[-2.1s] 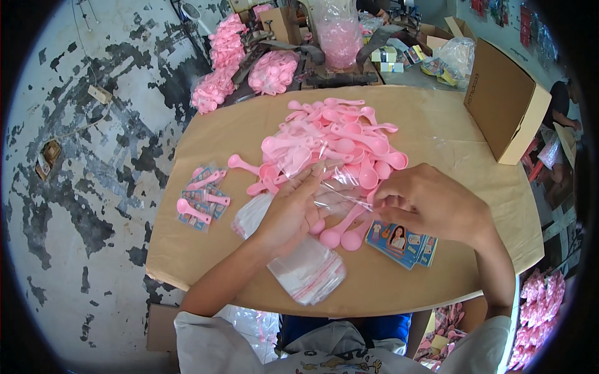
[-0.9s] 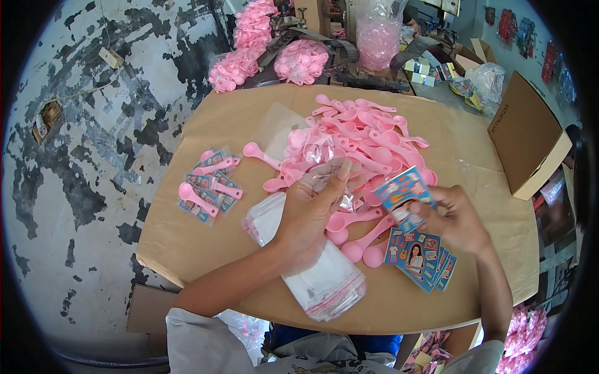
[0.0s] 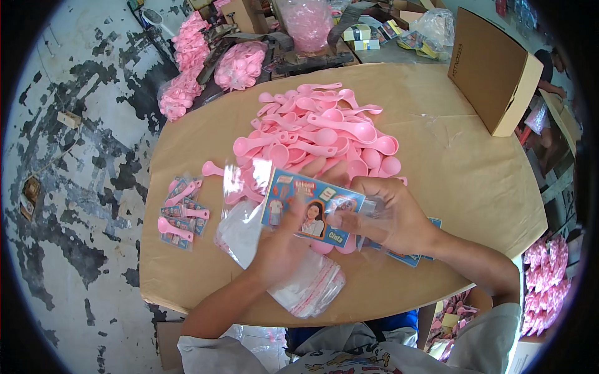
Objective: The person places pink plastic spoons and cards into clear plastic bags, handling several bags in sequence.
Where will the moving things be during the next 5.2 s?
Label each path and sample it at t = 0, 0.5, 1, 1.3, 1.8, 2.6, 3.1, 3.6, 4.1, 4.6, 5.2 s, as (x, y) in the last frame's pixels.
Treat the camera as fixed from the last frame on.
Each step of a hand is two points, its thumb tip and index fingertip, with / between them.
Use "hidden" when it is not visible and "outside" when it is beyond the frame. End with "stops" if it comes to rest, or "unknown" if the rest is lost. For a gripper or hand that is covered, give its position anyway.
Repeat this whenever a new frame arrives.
clear plastic bag: (299, 201) (273, 190) (274, 180) (269, 179) (274, 180) (358, 170) (339, 202) (339, 243) (342, 262) (328, 232) (342, 238)
blue picture card: (312, 209) (255, 193) (262, 183) (255, 183) (259, 183) (341, 183) (336, 213) (340, 257) (339, 274) (327, 246) (344, 251)
pink plastic spoon: hidden hidden (389, 166) (417, 156) (365, 175) (380, 164) (366, 197) (355, 220) (346, 236) (347, 227) (347, 216)
left hand: (312, 200)/(319, 159) (291, 213)/(268, 157) (296, 193)/(276, 144) (284, 183)/(269, 146) (273, 174)/(264, 144) (263, 154)/(289, 139) (344, 225)/(352, 193) (323, 214)/(324, 175) (337, 230)/(348, 192) (312, 191)/(334, 174) (318, 202)/(339, 188)
right hand: (335, 215)/(324, 204) (397, 175)/(402, 169) (391, 182)/(390, 170) (436, 161)/(427, 153) (389, 181)/(376, 166) (418, 132)/(410, 130) (341, 152)/(337, 112) (347, 178)/(342, 157) (356, 196)/(357, 186) (470, 116)/(465, 107) (351, 236)/(343, 211)

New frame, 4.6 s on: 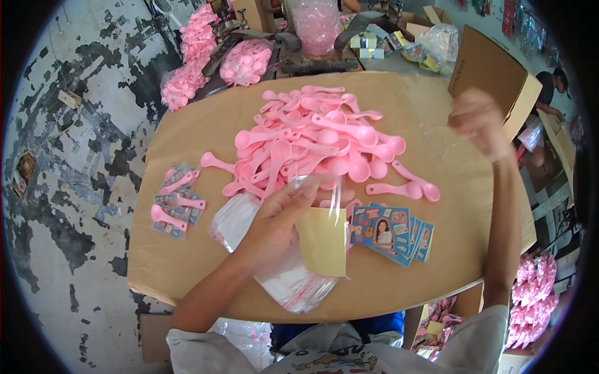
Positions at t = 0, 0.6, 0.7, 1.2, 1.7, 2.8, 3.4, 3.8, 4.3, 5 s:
clear plastic bag: (323, 229) (337, 237) (336, 234) (336, 240) (339, 243) (191, 211) stops
blue picture card: (323, 241) (337, 250) (337, 249) (336, 243) (339, 246) (192, 212) stops
pink plastic spoon: (341, 226) (342, 215) (339, 214) (343, 207) (348, 211) (189, 208) stops
clear plastic bag: hidden hidden hidden hidden hidden (267, 249) (307, 208) (300, 171) (299, 178) (292, 185)
blue picture card: (380, 228) (380, 228) (380, 228) (380, 228) hidden hidden hidden (375, 220) (355, 189) (340, 201)
left hand: (313, 185)/(334, 172) (318, 197)/(338, 186) (316, 197)/(334, 186) (323, 204)/(336, 193) (311, 214)/(325, 211) (285, 296)/(291, 278) (329, 201)/(344, 188) (315, 170)/(323, 160) (320, 174)/(327, 160) (328, 188)/(340, 170)
right hand: (466, 127)/(462, 118) (348, 232)/(341, 207) (351, 226)/(342, 204) (363, 206)/(349, 195) (380, 216)/(359, 216) (315, 248)/(322, 242) (365, 227)/(360, 210) (396, 214)/(395, 200) (376, 196)/(367, 189) (367, 209)/(351, 193)

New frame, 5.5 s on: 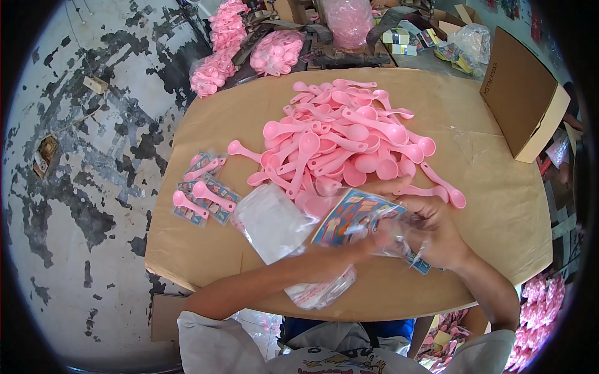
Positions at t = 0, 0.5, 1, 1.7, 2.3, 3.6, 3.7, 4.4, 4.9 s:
clear plastic bag: (360, 224) (321, 184) (326, 177) (325, 174) (368, 180) (366, 246) (365, 253) (363, 216) (368, 234)
blue picture card: (356, 221) (302, 185) (311, 175) (308, 174) (354, 177) (361, 262) (360, 268) (362, 226) (367, 245)
pink plastic spoon: (444, 184) (437, 181) (447, 175) (436, 173) (416, 191) (360, 224) (363, 229) (353, 189) (363, 203)
left hand: (389, 213)/(404, 193) (355, 203)/(346, 149) (360, 189)/(359, 160) (349, 183)/(349, 157) (349, 173)/(376, 164) (356, 196)/(359, 165) (362, 202)/(367, 174) (340, 170)/(363, 171) (353, 182)/(370, 173)
right hand: (381, 223)/(385, 225) (429, 181)/(431, 163) (446, 178)/(444, 162) (470, 141)/(453, 158) (450, 171)/(449, 170) (378, 183)/(380, 167) (382, 185)/(387, 173) (482, 113)/(475, 98) (387, 207)/(374, 192)

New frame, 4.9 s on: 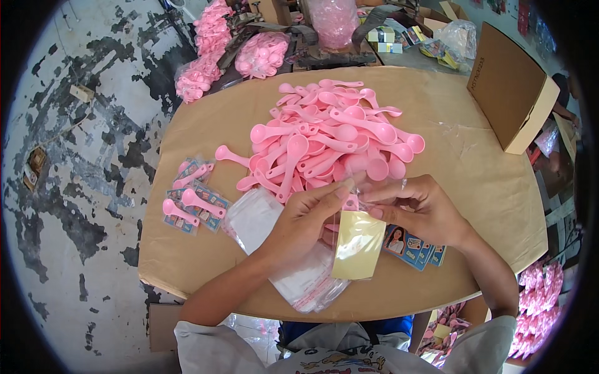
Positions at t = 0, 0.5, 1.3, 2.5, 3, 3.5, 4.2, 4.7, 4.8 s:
clear plastic bag: (358, 234) (357, 233) (352, 236) (211, 174) stops
blue picture card: (358, 245) (356, 238) (350, 243) (214, 172) stops
pink plastic spoon: (351, 204) (349, 201) (346, 195) (209, 176) stops
clear plastic bag: hidden hidden hidden (283, 251) (283, 171) (254, 164) (258, 158) (245, 149) (244, 150)
blue picture card: (402, 242) (402, 242) (402, 242) hidden hidden (385, 185) (359, 171) (353, 177) (352, 177)
left hand: (340, 185)/(356, 174) (336, 188)/(350, 183) (335, 194)/(344, 193) (310, 281)/(311, 269) (332, 199)/(345, 184) (310, 175)/(324, 164) (300, 163)/(311, 157) stops
right hand: (376, 207)/(362, 193) (396, 200)/(376, 190) (403, 218)/(380, 215) (334, 248)/(336, 246) (364, 241)/(371, 222) (400, 198)/(395, 184) (368, 180)/(360, 173) (361, 185)/(361, 186) (361, 185)/(360, 185)

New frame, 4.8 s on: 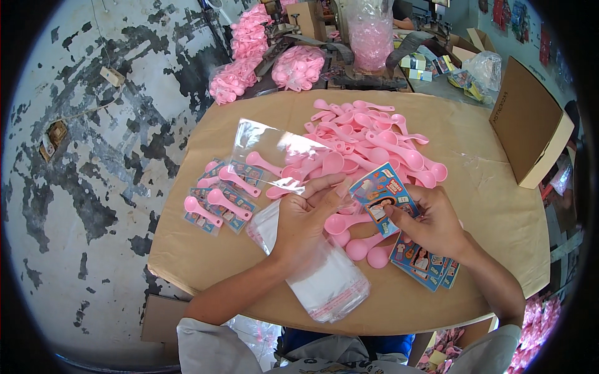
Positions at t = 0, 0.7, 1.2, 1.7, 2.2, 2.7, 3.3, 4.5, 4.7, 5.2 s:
clear plastic bag: (285, 159) (284, 160) (335, 193) (370, 238) (334, 200) (340, 192) (391, 205) (377, 260) (377, 265) (373, 240)
blue picture card: (384, 197) (386, 197) (367, 210) (345, 235) (315, 197) (319, 193) (380, 211) (371, 279) (370, 283) (367, 260)
pink plastic spoon: (449, 226) (449, 226) (449, 226) (449, 226) (436, 204) (421, 190) (394, 215) (399, 245) (399, 251) (390, 222)
left hand: (341, 182)/(349, 177) (345, 186)/(349, 174) (373, 217)/(378, 202) (369, 249)/(367, 203) (345, 204)/(335, 166) (332, 186)/(335, 159) (352, 193)/(334, 155) (358, 232)/(366, 189) (362, 237)/(378, 194) (357, 207)/(369, 186)
right hand: (390, 206)/(389, 206) (389, 209)/(383, 202) (382, 214)/(371, 212) (392, 228)/(404, 234) (436, 207)/(439, 193) (441, 189)/(438, 181) (440, 195)/(438, 190) (393, 206)/(395, 188) (402, 206)/(406, 194) (481, 160)/(478, 144)

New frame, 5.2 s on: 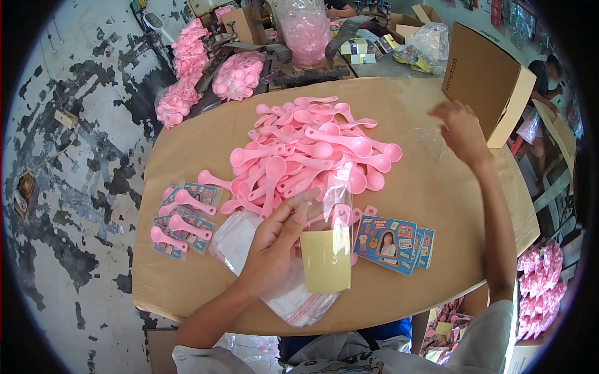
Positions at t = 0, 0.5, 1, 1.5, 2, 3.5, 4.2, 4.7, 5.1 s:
clear plastic bag: (328, 238) (328, 245) (330, 249) (332, 253) (333, 244) (186, 207) stops
blue picture card: (326, 260) (329, 258) (329, 259) (329, 262) (330, 253) (185, 205) stops
pink plastic spoon: (340, 218) (339, 220) (339, 220) (345, 223) (343, 215) (187, 205) stops
clear plastic bag: hidden hidden hidden hidden hidden (282, 217) (247, 208) (249, 202) (247, 198)
blue picture card: (386, 241) (386, 241) (386, 241) (386, 241) (386, 241) (385, 241) (339, 211) (348, 201) (347, 205)
left hand: (303, 209)/(314, 185) (300, 209)/(314, 192) (312, 218)/(323, 206) (299, 229)/(313, 230) (315, 245)/(296, 222) (294, 208)/(299, 195) (282, 202)/(286, 188) (288, 203)/(286, 184) (290, 202)/(287, 181)
right hand: (434, 131)/(428, 116) (344, 224)/(330, 208) (353, 214)/(337, 203) (368, 230)/(347, 230) (369, 230)/(348, 231) (398, 227)/(405, 213) (354, 215)/(354, 213) (359, 206)/(361, 208) (358, 209)/(358, 211)

